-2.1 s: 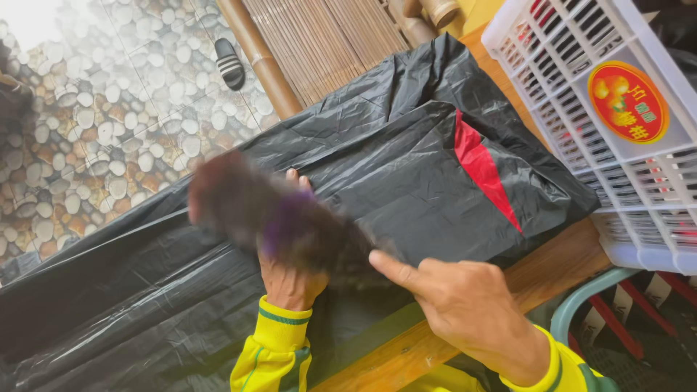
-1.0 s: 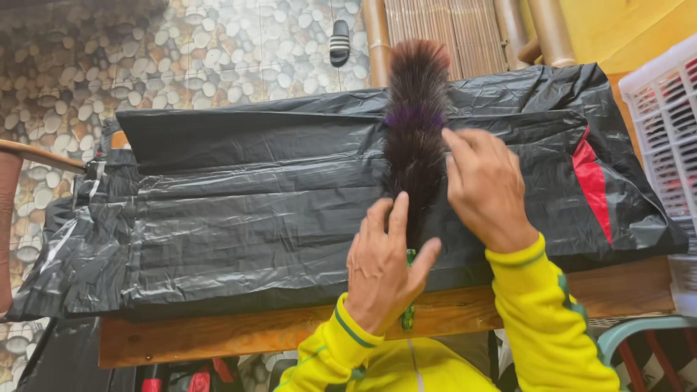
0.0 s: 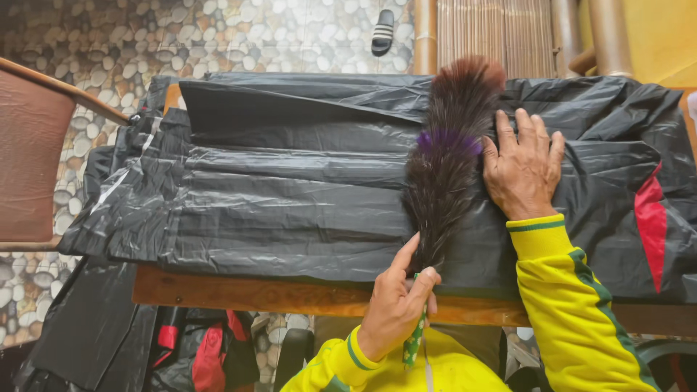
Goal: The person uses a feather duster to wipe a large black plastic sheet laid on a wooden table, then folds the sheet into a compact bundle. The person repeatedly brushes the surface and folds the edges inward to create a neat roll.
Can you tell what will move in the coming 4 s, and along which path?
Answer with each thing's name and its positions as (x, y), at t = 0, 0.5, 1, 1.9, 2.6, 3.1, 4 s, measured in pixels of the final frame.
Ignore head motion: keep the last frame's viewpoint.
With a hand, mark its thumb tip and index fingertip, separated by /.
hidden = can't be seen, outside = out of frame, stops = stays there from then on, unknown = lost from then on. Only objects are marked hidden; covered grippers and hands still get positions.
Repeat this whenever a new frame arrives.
feather duster with green handle: (438, 196) (404, 194) (165, 195) (331, 173) (371, 214) (360, 221) (529, 122)
black plastic sheet with red patch: (370, 185) (353, 184) (339, 183) (376, 187) (405, 182) (398, 174) (398, 211)
left hand: (433, 270)/(423, 231) (400, 268)/(405, 245) (214, 279)/(212, 289) (340, 265)/(341, 236) (375, 263)/(375, 224) (328, 232)/(328, 215) (288, 187)/(286, 168)
right hand: (483, 140)/(501, 113) (440, 147)/(450, 108) (413, 144)/(434, 113) (343, 269)/(336, 236) (403, 288)/(396, 248) (425, 290)/(406, 253) (553, 198)/(580, 188)

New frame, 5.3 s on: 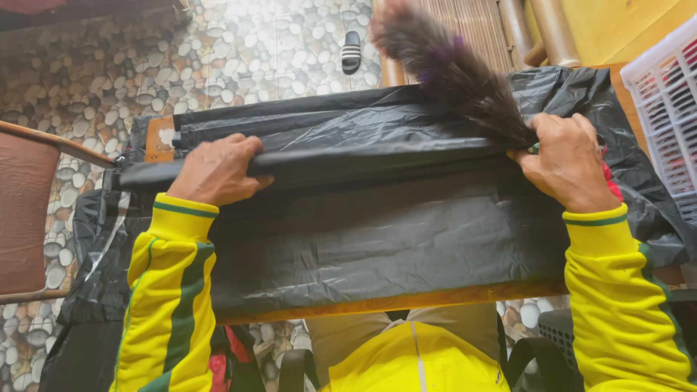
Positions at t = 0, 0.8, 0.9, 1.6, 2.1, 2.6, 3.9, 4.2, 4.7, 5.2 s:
feather duster with green handle: (479, 96) (436, 74) (432, 74) (439, 70) (482, 43) (482, 23) (403, 93) (398, 96) (403, 155) (343, 184)
black plastic sheet with red patch: (376, 201) (375, 187) (373, 190) (385, 189) (382, 193) (373, 186) (368, 195) (357, 189) (347, 195) (371, 184)
left hand: (271, 180)/(254, 157) (321, 139)/(313, 108) (369, 136)/(358, 103) (424, 125)/(401, 122) (410, 94)/(395, 102) (407, 92)/(391, 95) (381, 97)/(379, 91) (341, 132)/(332, 105) (333, 133)/(323, 103) (317, 139)/(294, 118)
right hand: (511, 151)/(530, 139) (471, 121)/(490, 107) (468, 133)/(489, 111) (480, 114)/(499, 99) (510, 65)/(538, 91) (519, 82)/(524, 65) (423, 140)/(426, 111) (416, 139)/(414, 92) (439, 205)/(423, 166) (381, 242)/(359, 204)

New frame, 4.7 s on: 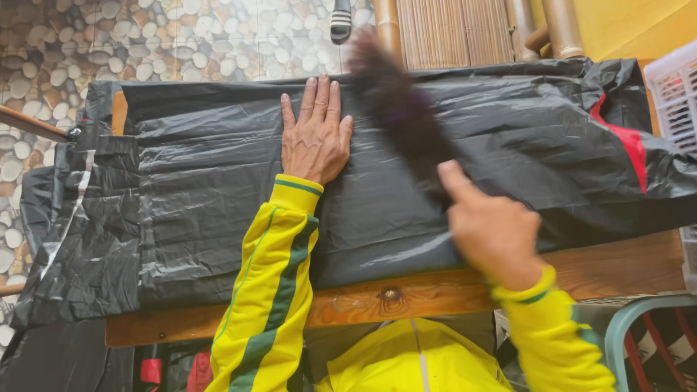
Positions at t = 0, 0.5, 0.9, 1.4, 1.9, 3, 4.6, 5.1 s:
feather duster with green handle: (423, 147) (358, 180) (552, 138) (361, 152) (372, 170) (170, 208) (299, 190) (151, 190)
black plastic sheet with red patch: (359, 191) (385, 178) (372, 188) (392, 178) (345, 200) (337, 180) (340, 197) (316, 185)
left hand: (348, 120)/(337, 83) (327, 125)/(300, 98) (356, 118)/(342, 80) (353, 129)/(348, 90) (338, 125)/(336, 90) (210, 297)/(203, 287) (277, 299)/(295, 286) (197, 314)/(217, 328)
right hand: (468, 209)/(450, 164) (407, 252)/(384, 208) (577, 200)/(567, 161) (386, 224)/(365, 176) (339, 116)/(353, 78) (347, 107)/(365, 69) (309, 97)/(310, 64) (304, 120)/(298, 84)

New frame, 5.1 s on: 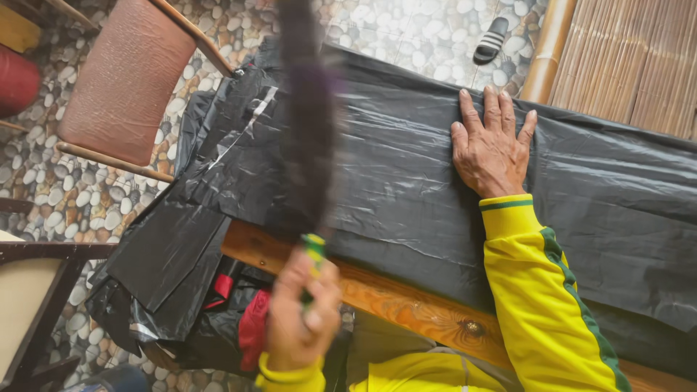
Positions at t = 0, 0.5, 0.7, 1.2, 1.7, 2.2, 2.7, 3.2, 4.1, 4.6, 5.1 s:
feather duster with green handle: (311, 142) (279, 177) (342, 143) (416, 175) (468, 197) (468, 197) (587, 184) (635, 180) (623, 185) (685, 214) (639, 229)
black plastic sheet with red patch: (436, 191) (430, 192) (437, 193) (475, 210) (521, 202) (527, 211) (480, 204) (497, 209) (492, 210) (509, 212) (510, 211)
left hand: (306, 258)/(317, 277) (282, 267)/(282, 272) (340, 273)/(343, 270) (381, 282)/(373, 249) (460, 121)/(479, 105) (457, 83)/(457, 56) (476, 87)/(459, 54) (541, 114)/(534, 104) (538, 103)/(531, 101) (553, 105)/(532, 107) (565, 131)/(571, 121)
right hand: (455, 127)/(463, 92) (452, 128)/(460, 93) (453, 129)/(461, 93) (461, 138)/(467, 107) (474, 123)/(480, 91) (478, 127)/(507, 88) (569, 227)/(590, 190) (592, 218)/(630, 171) (611, 234)/(608, 188) (657, 259)/(667, 205) (604, 279)/(628, 232)

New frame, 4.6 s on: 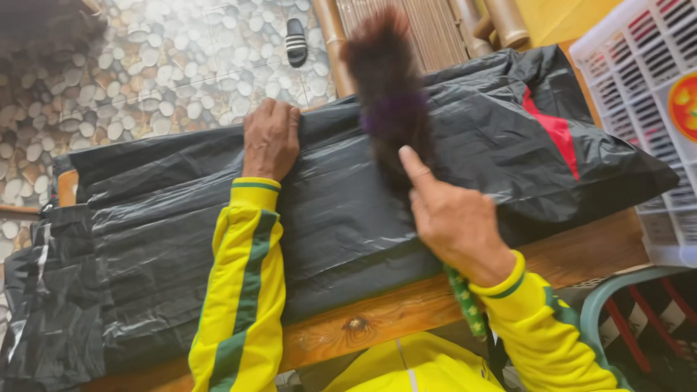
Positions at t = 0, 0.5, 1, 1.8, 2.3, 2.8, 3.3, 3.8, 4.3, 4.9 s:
feather duster with green handle: (403, 158) (382, 187) (474, 139) (475, 139) (495, 139) (375, 217) (492, 160) (357, 120) (400, 112) (401, 108)
black plastic sheet with red patch: (332, 207) (333, 206) (351, 206) (348, 216) (347, 213) (312, 221) (311, 224) (326, 228) stops
left hand: (301, 108)/(292, 115) (329, 120)/(327, 111) (336, 114)/(333, 105) (331, 115)/(328, 114) (331, 114)/(328, 116) (307, 127)/(305, 125) (290, 128)/(282, 134) (323, 134)/(318, 132) (310, 133)/(295, 127) (241, 151)/(237, 136)
right hand: (420, 195)/(403, 150) (400, 232)/(390, 187) (484, 168)/(475, 133) (471, 172)/(470, 135) (497, 165)/(496, 132) (403, 253)/(386, 217) (485, 203)/(492, 152) (375, 125)/(367, 109) (398, 134)/(414, 106) (408, 132)/(424, 109)

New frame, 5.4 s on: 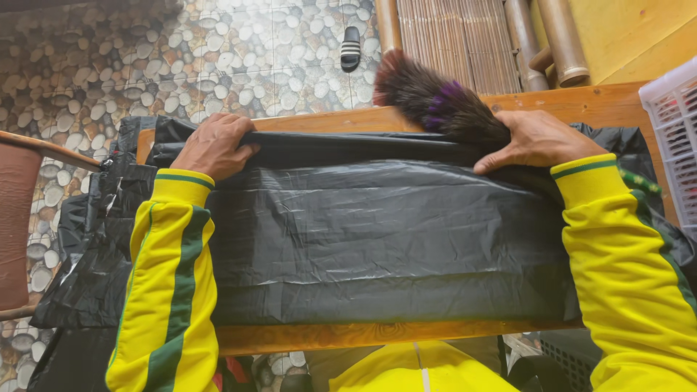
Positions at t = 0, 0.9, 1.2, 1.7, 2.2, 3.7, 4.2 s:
feather duster with green handle: (477, 125) (621, 117) (510, 256) (448, 210) (396, 209) (437, 195) (458, 196)
black plastic sheet with red patch: (365, 229) (340, 140) (380, 212) (382, 239) (377, 220) (383, 223) (368, 216)
left hand: (256, 148)/(250, 135) (91, 224)/(131, 220) (235, 298)/(252, 295) (362, 228)/(349, 194) (368, 178)/(362, 145) (388, 170)/(381, 133) (426, 166)/(410, 133)
right hand: (477, 171)/(490, 129) (640, 147)/(696, 211) (558, 307)/(537, 264) (463, 245)/(476, 196) (396, 235)/(397, 192) (443, 279)/(448, 232) (471, 275)/(464, 228)

